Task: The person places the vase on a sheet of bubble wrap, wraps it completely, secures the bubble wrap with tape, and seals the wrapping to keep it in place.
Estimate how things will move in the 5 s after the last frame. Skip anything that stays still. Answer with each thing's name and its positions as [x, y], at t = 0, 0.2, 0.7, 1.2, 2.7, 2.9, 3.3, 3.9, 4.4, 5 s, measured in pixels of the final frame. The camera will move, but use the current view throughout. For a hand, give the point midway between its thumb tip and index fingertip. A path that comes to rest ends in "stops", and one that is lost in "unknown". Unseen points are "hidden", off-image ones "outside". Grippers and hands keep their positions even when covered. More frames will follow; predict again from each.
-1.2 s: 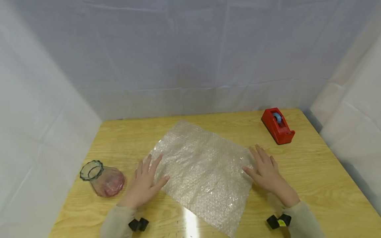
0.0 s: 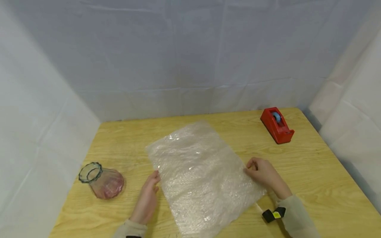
clear bubble wrap sheet: [201, 176] [203, 177] [202, 177] [202, 177] [205, 165] stops
pink and blue glass vase: [103, 182] [103, 182] [103, 182] [103, 182] [103, 182] [103, 182] [103, 182] [105, 181] [113, 175] [163, 185]
left hand: [153, 172] [156, 169] [166, 176] [168, 188] [158, 164] [145, 161] [97, 166] [92, 161] [96, 157] [138, 167]
right hand: [239, 167] [241, 173] [239, 180] [224, 193] [224, 170] [223, 164] [207, 164] [193, 178] [193, 175] [182, 188]

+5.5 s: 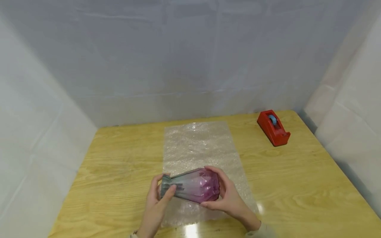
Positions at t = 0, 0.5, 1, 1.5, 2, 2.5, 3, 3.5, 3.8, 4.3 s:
pink and blue glass vase: [193, 186] [208, 191] [207, 194] [207, 193] [206, 193] [206, 194] [206, 194] [206, 188] stops
left hand: [169, 178] [187, 191] [188, 191] [197, 223] [193, 213] [190, 209] [190, 203] [201, 194] [204, 191] [204, 191]
right hand: [199, 184] [212, 188] [212, 192] [212, 190] [211, 191] [207, 197] [207, 192] [208, 187] stops

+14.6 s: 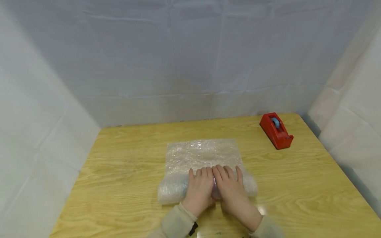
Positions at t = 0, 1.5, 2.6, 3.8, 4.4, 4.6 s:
left hand: [205, 182] [206, 186] [209, 182] [211, 188] stops

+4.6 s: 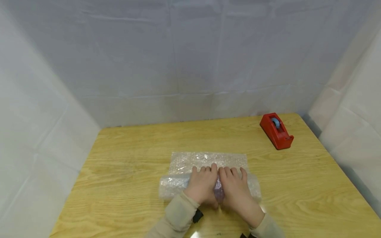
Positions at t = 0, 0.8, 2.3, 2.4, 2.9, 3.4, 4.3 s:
pink and blue glass vase: [210, 188] [210, 188] [210, 182] [210, 182] [211, 184] [210, 183] [210, 178]
left hand: [211, 187] [211, 190] [212, 182] [212, 182] [211, 183] [211, 181] [211, 179]

